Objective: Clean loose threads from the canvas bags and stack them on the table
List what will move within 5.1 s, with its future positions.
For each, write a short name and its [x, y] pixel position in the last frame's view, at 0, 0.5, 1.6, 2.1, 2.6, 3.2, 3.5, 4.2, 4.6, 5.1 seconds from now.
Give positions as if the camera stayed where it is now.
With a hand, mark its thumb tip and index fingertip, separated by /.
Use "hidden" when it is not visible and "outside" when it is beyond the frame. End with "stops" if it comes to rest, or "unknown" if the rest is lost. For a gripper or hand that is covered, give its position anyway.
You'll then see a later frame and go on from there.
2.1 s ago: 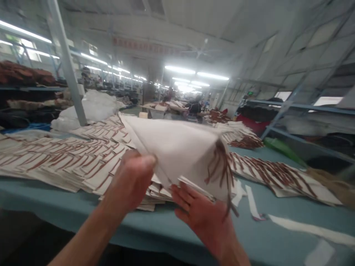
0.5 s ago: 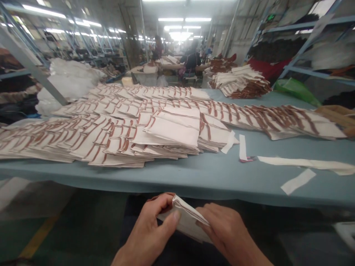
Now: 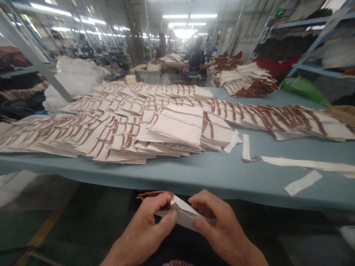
white canvas bag with brown trim: [183, 214] [176, 228] [178, 227] [175, 238] [175, 245] [172, 242] [171, 241] [175, 238] [177, 230] [180, 231]
left hand: [175, 213]/[177, 219] [169, 217]/[169, 230] [174, 220]/[174, 234] [168, 213]/[166, 230] [172, 222]/[165, 244] [167, 224]/[167, 239] [167, 227]/[164, 236] [170, 221]/[168, 232] [172, 213]/[171, 227] [172, 212]/[170, 222]
right hand: [190, 213]/[189, 209] [173, 217]/[176, 216] [182, 222]/[180, 221] [174, 218]/[177, 219] [165, 232]/[183, 223] [169, 219]/[172, 223] [168, 218]/[170, 222] [173, 215]/[177, 223] [179, 217]/[182, 227] [173, 213]/[180, 221]

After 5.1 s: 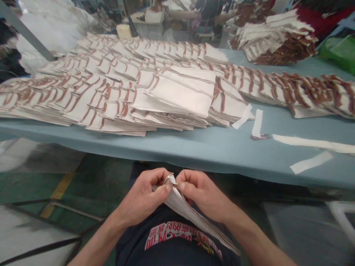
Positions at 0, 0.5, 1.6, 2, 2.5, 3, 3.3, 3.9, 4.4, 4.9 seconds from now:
white canvas bag with brown trim: [180, 203] [176, 193] [186, 204] [184, 196] [180, 204] [181, 205] [177, 202] [180, 208] [179, 212] [175, 209]
left hand: [172, 185]/[169, 193] [173, 183]/[172, 192] [181, 194]/[181, 205] [177, 190]/[180, 196] [172, 185]/[173, 189] [170, 184]/[173, 190] [174, 188]/[178, 193] [171, 191]/[180, 194] [174, 202]/[179, 212] [172, 205]/[176, 211]
right hand: [173, 186]/[180, 194] [178, 186]/[181, 193] [189, 194]/[188, 198] [192, 186]/[190, 196] [180, 186]/[181, 194] [177, 185]/[182, 193] [180, 188]/[184, 196] [180, 190]/[188, 200] [179, 201]/[190, 212] [177, 203]/[188, 214]

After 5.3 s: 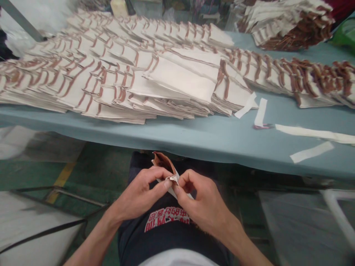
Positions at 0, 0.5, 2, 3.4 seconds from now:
white canvas bag with brown trim: [174, 186] [181, 204] [168, 178] [170, 191]
left hand: [173, 181]/[176, 188] [168, 183]/[169, 196] [160, 165]/[162, 180] [169, 167]/[164, 187]
right hand: [176, 186]/[180, 194] [176, 180]/[171, 178] [163, 176]/[169, 174] [173, 168]/[179, 181]

